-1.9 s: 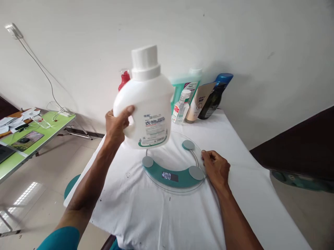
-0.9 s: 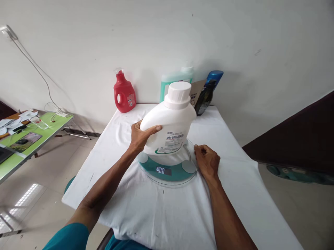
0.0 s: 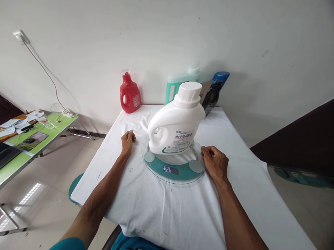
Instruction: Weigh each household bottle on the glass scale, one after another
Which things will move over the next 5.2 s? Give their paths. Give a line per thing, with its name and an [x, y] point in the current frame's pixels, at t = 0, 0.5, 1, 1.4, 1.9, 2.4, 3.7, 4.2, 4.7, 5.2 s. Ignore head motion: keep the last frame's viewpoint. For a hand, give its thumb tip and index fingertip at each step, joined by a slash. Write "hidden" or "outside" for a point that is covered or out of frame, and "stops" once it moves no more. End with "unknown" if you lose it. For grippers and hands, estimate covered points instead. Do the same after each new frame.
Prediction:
white detergent jug: [176, 124] [176, 124] [176, 124] [176, 124] [176, 124] [176, 124] [176, 124] [176, 124] [175, 127] [189, 101]
left hand: [133, 128]/[133, 138] [134, 128]/[135, 138] [135, 129]/[135, 138] [136, 129]/[135, 138] [136, 129]/[135, 139] [136, 130]/[135, 139] [136, 130]/[135, 139] [134, 126]/[138, 132] [166, 121]/[156, 132] [180, 92]/[158, 109]
right hand: [202, 147]/[202, 153] [202, 147]/[202, 153] [202, 147]/[202, 153] [202, 147]/[202, 153] [202, 147]/[203, 153] [202, 147]/[203, 153] [202, 147]/[202, 153] [203, 147]/[203, 153] [205, 144]/[205, 153] [210, 143]/[210, 154]

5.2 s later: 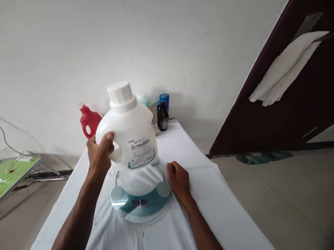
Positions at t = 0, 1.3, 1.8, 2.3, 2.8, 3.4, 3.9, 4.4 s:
white detergent jug: [129, 134] [168, 122] stops
red detergent jug: [90, 123] [90, 123] [90, 123] [93, 126] [81, 136] [109, 153] [130, 157] [132, 158]
left hand: [113, 131]/[103, 147] [165, 116]/[160, 121] [107, 131]/[101, 129] [94, 124]/[89, 131] [81, 133]/[75, 144] [97, 155]/[89, 168] [125, 158]/[114, 168] [113, 159]/[115, 165]
right hand: [167, 163]/[171, 173] [176, 159]/[172, 166] [175, 162]/[174, 169] unknown

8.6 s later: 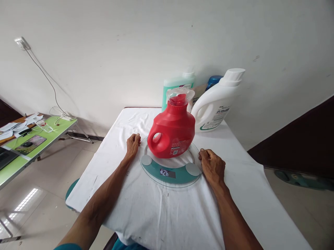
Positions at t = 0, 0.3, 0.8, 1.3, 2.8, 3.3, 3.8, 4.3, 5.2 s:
red detergent jug: [172, 131] [172, 131] [172, 131] [172, 131] [174, 129] [235, 115] [232, 123] [230, 123] [228, 125]
left hand: [139, 132]/[140, 140] [139, 133]/[140, 140] [139, 133]/[140, 140] [137, 131]/[138, 139] [168, 119]/[152, 134] [226, 99]/[201, 120] [231, 111]/[207, 125] [220, 126]/[206, 127] [170, 105]/[162, 107]
right hand: [201, 150]/[200, 158] [201, 150]/[200, 158] [201, 150]/[200, 157] [202, 149]/[200, 157] [223, 146]/[212, 153] [277, 159]/[259, 162] [276, 157]/[257, 160] [241, 148]/[226, 155] [207, 146]/[202, 156]

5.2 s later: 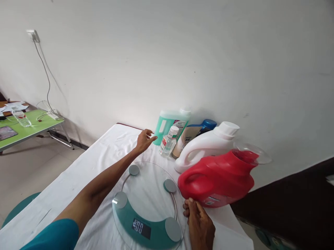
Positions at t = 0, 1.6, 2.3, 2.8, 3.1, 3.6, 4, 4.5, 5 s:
translucent jug of green liquid: [171, 125] [131, 138] [153, 173] [155, 171] [157, 168] stops
left hand: [161, 137]/[153, 135] [128, 129]/[113, 136] [148, 164]/[131, 169] [152, 164]/[132, 166] [117, 154]/[126, 158] [110, 157]/[116, 166] [113, 157]/[117, 167] [115, 157]/[117, 168] [117, 157]/[119, 169]

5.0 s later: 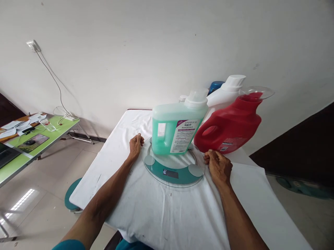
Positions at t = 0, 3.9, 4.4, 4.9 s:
translucent jug of green liquid: [177, 127] [137, 99] stops
left hand: [140, 131]/[143, 141] [131, 90]/[129, 99] [175, 107]/[164, 95] [188, 117]/[181, 112]
right hand: [209, 147]/[205, 156] [212, 150]/[211, 161] [210, 145]/[207, 157] [213, 143]/[205, 155]

